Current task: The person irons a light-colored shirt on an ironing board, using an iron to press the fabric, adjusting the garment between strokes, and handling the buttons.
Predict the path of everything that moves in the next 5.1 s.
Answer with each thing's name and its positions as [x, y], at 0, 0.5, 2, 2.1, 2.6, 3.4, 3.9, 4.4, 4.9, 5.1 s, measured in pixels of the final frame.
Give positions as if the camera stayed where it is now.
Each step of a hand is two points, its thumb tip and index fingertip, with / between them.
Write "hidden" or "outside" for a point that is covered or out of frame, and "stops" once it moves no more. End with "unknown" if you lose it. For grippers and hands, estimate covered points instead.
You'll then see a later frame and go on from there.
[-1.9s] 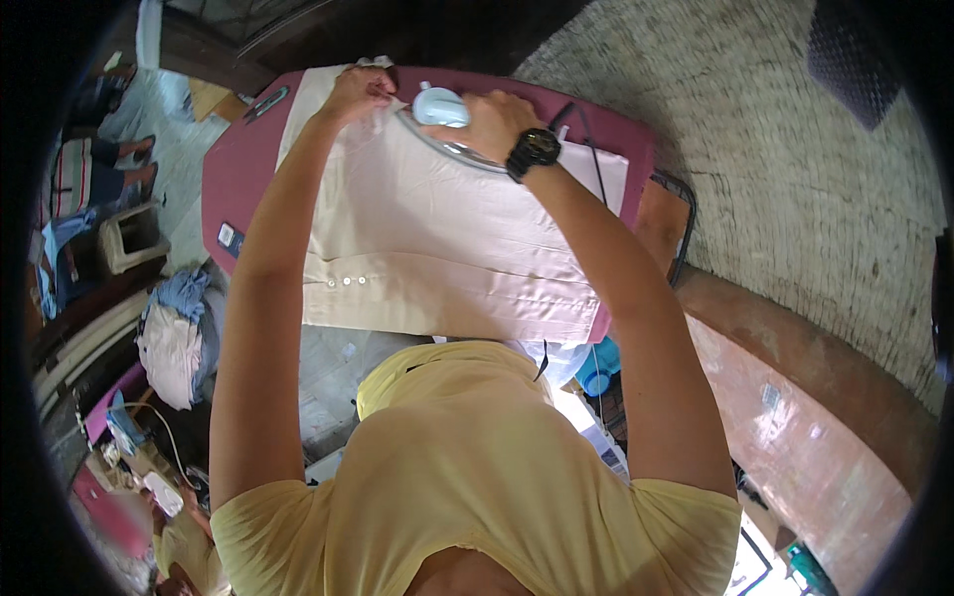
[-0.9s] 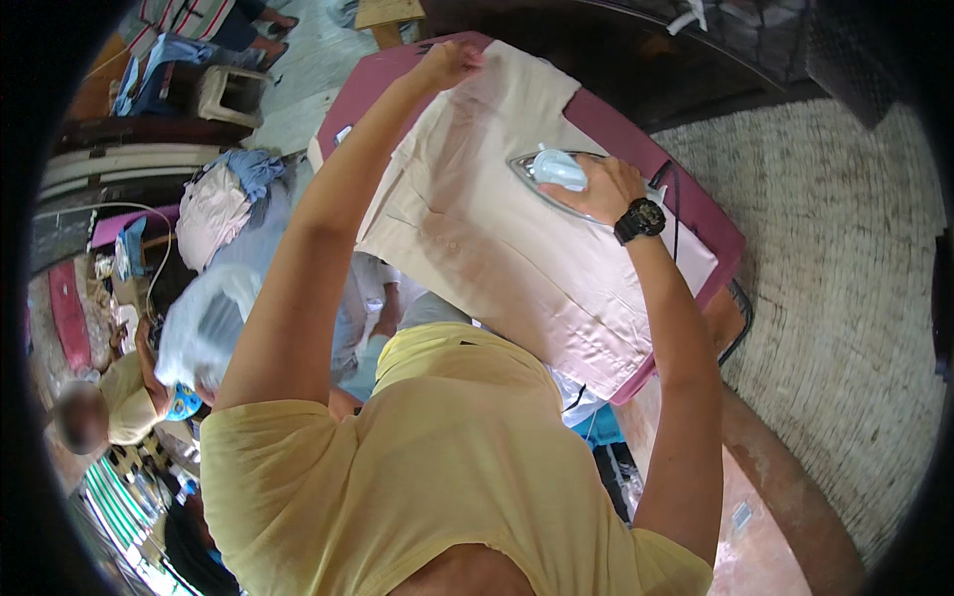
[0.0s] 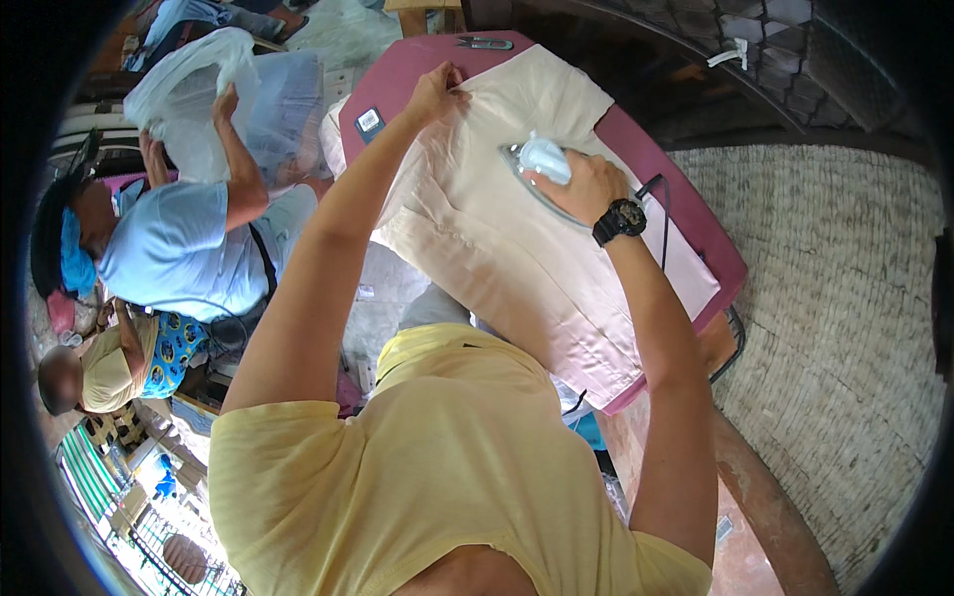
white and blue steam iron: [556, 177] [586, 173] [646, 293] [662, 314] [642, 327] [656, 344] [638, 332] [685, 393] [631, 383] [658, 364]
pale pink buttoned shirt: [529, 235] [535, 229] [551, 236] [551, 236] [551, 236] [551, 236] [551, 236] [551, 236] [567, 256] [577, 261]
left hand: [465, 98]/[459, 79] [465, 92]/[456, 86] [536, 183]/[558, 158] unknown
right hand: [531, 173]/[569, 166] [588, 149]/[601, 167] [660, 290]/[656, 296] [674, 308]/[668, 313] [646, 326]/[644, 330] [665, 343]/[659, 343] [648, 331]/[644, 333] [698, 387]/[702, 384] [628, 377]/[629, 394] [661, 354]/[660, 374]

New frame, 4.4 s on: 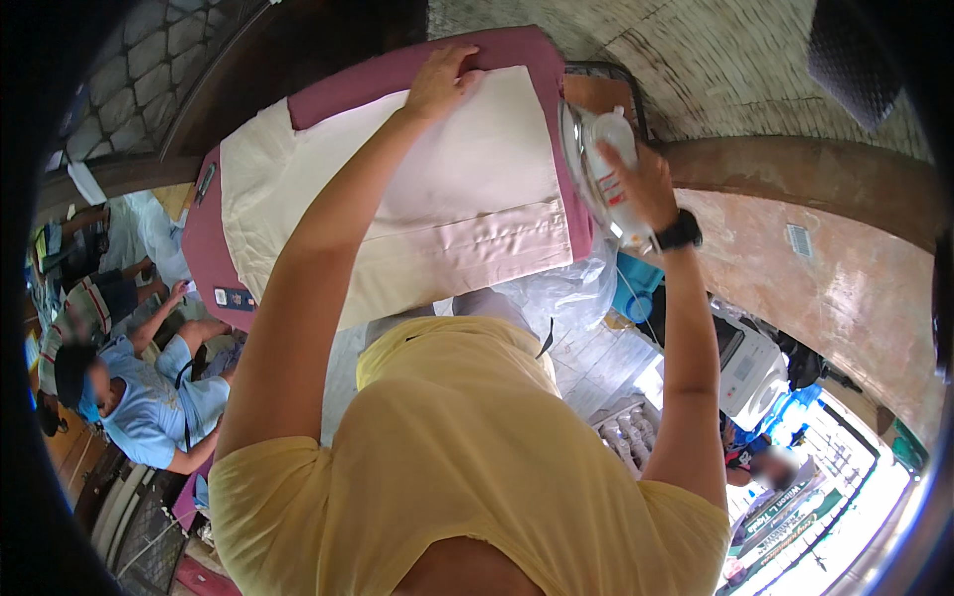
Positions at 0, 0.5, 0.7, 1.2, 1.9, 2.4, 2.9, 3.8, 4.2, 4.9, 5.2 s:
white and blue steam iron: [604, 171] [558, 219] [555, 179] [538, 123] [378, 133] [305, 184] [258, 206] [261, 241] [250, 236] [234, 239] [263, 251]
pale pink buttoned shirt: [410, 201] [416, 197] [417, 193] [411, 190] [364, 212] [354, 224] [340, 239] [357, 238] [349, 244] [332, 248] [326, 252]
left hand: [479, 73]/[474, 48] [520, 77]/[512, 66] [517, 71]/[509, 63] [491, 51]/[502, 42] [282, 128]/[277, 119] [248, 216]/[237, 215] [236, 226]/[224, 221] [255, 264]/[250, 267] stops
right hand: [602, 153]/[612, 146] [546, 218]/[572, 227] [541, 170]/[571, 182] [519, 105]/[558, 115] [359, 151]/[372, 113] [290, 205]/[299, 166] [238, 222]/[262, 186] [249, 267]/[260, 224] [233, 256]/[249, 214] [223, 261]/[234, 221] [258, 275]/[263, 236]

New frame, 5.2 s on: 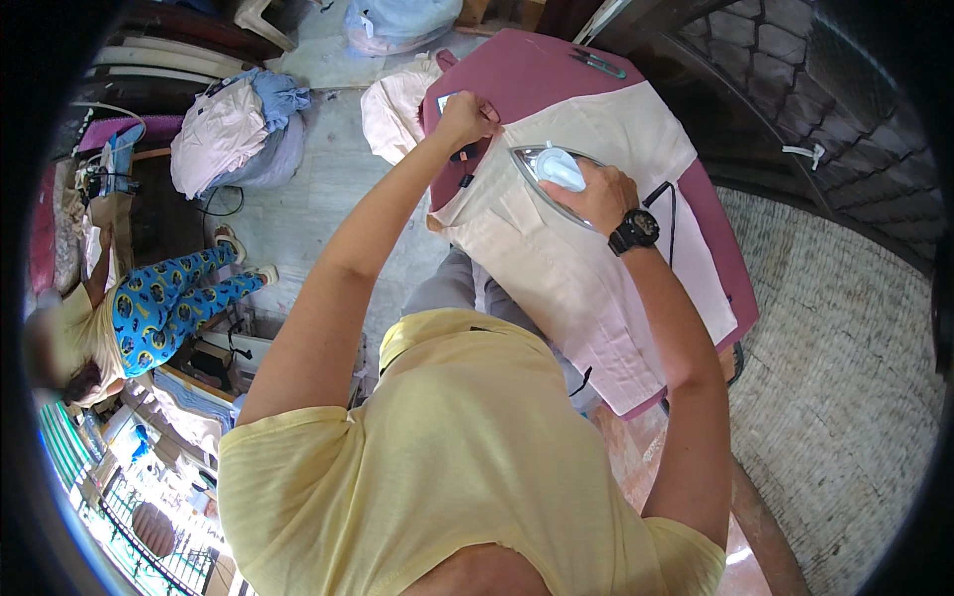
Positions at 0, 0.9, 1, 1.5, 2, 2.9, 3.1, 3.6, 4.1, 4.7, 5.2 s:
white and blue steam iron: [566, 180] [553, 173] [553, 174] [572, 179] [581, 171] [555, 138] [623, 205] [608, 208] [685, 348] [668, 347] [677, 362]
pale pink buttoned shirt: [574, 243] [576, 245] [578, 246] [579, 245] [574, 242] [579, 239] [583, 239] [588, 247] [598, 249] [591, 241] [594, 239]
left hand: [499, 129]/[493, 125] [496, 126]/[493, 120] [497, 127]/[494, 120] [498, 126]/[494, 119] [498, 125]/[493, 120] [493, 125]/[487, 121] [492, 124]/[487, 121] [499, 121]/[498, 108] [497, 109]/[497, 99] [486, 102]/[492, 91] [485, 100]/[492, 89]
right hand: [545, 186]/[574, 169] [532, 180]/[554, 150] [534, 185]/[556, 154] [551, 175]/[585, 169] [564, 143]/[594, 159] [529, 130]/[568, 126] [602, 198]/[630, 192] [600, 186]/[602, 191] [698, 342]/[685, 349] [659, 336]/[658, 337] [672, 347]/[664, 350]

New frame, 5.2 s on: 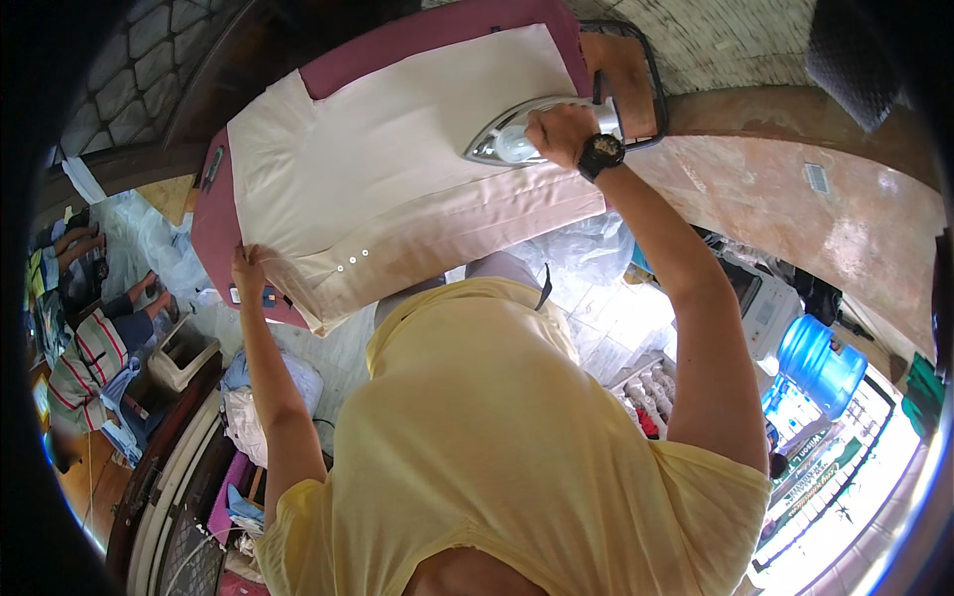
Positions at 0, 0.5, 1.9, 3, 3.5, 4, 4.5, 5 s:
white and blue steam iron: [531, 134] [426, 174] [630, 85] [640, 96] stops
pale pink buttoned shirt: [405, 164] [402, 169] [403, 169] [374, 186] [386, 136] [401, 154] [405, 155] [417, 136]
left hand: [253, 247]/[247, 237] [260, 247]/[250, 240] [247, 225]/[240, 228] [190, 186]/[189, 191] [198, 117]/[186, 114] [293, 262]/[284, 273] [300, 289]/[282, 292] [414, 273]/[420, 254]
right hand: [524, 127]/[535, 132] [420, 175]/[429, 171] [612, 74]/[649, 68] [574, 64]/[576, 50] outside [571, 175]/[583, 180] [586, 187]/[598, 184] [580, 204]/[589, 198]

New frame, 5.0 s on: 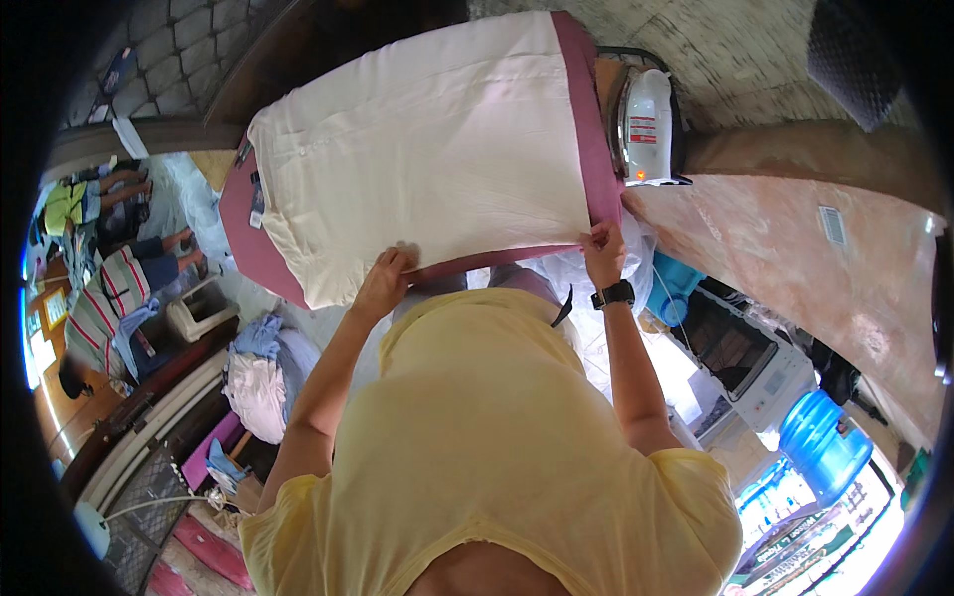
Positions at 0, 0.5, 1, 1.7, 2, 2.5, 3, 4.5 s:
white and blue steam iron: [644, 127] [644, 127] [644, 127] [644, 127] [644, 127] [644, 127] [644, 127] [578, 200]
pale pink buttoned shirt: [425, 149] [445, 158] [423, 146] [410, 160] [407, 165] [410, 161] [419, 157] [408, 167]
left hand: [403, 277]/[412, 260] [538, 109]/[549, 113] [530, 99]/[538, 74] [272, 169]/[260, 169] [276, 139]/[269, 130] [424, 227]/[418, 188] [550, 241]/[566, 212] [439, 217]/[440, 186]
right hand: [582, 235]/[592, 231] [575, 247]/[576, 238] [593, 240]/[602, 221] [502, 106]/[515, 71] [500, 107]/[512, 71] [517, 175]/[526, 136] [579, 246]/[588, 255] [569, 181]/[596, 181]

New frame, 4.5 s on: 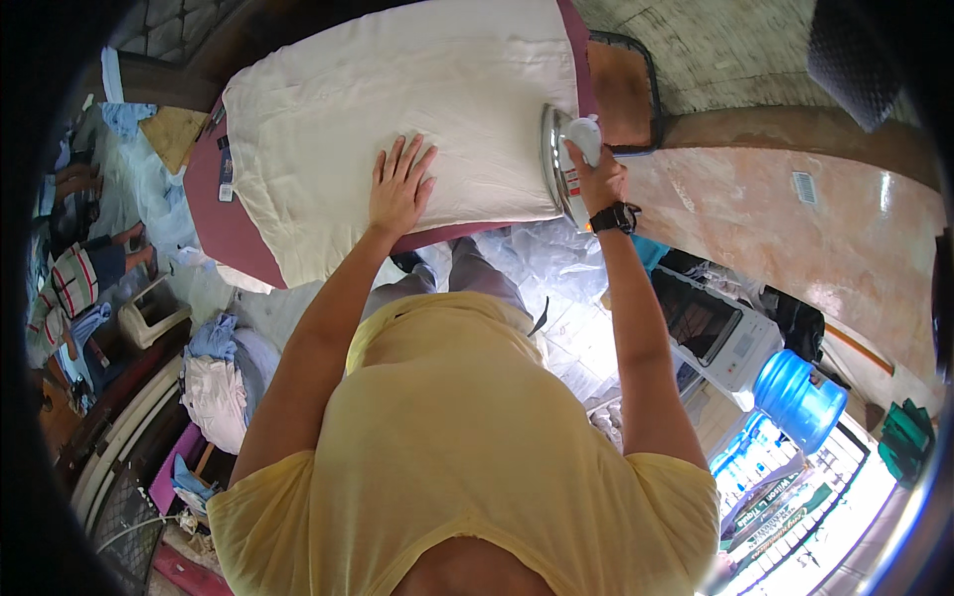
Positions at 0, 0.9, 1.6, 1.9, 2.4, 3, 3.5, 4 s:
white and blue steam iron: [574, 164] [453, 121] [384, 129] [310, 162] [281, 140] [276, 153] [276, 164] [270, 166]
pale pink buttoned shirt: [402, 127] [387, 130] [364, 142] [344, 140] [329, 154] stops
navy blue garment tag: [227, 176] [227, 176] [227, 176] [227, 176] [231, 158] [200, 174] stops
left hand: [432, 179]/[435, 147] [262, 182]/[246, 189] [246, 188]/[244, 177] [251, 173]/[244, 160] [258, 174]/[246, 174] [210, 179]/[190, 189] [250, 181]/[241, 189] [245, 180]/[244, 179]
right hand: [566, 146]/[589, 148] [451, 93]/[470, 111] [369, 144]/[395, 113] [295, 179]/[320, 143] [260, 156]/[292, 124] [259, 166]/[290, 130] [260, 175]/[286, 140] [256, 183]/[275, 148]

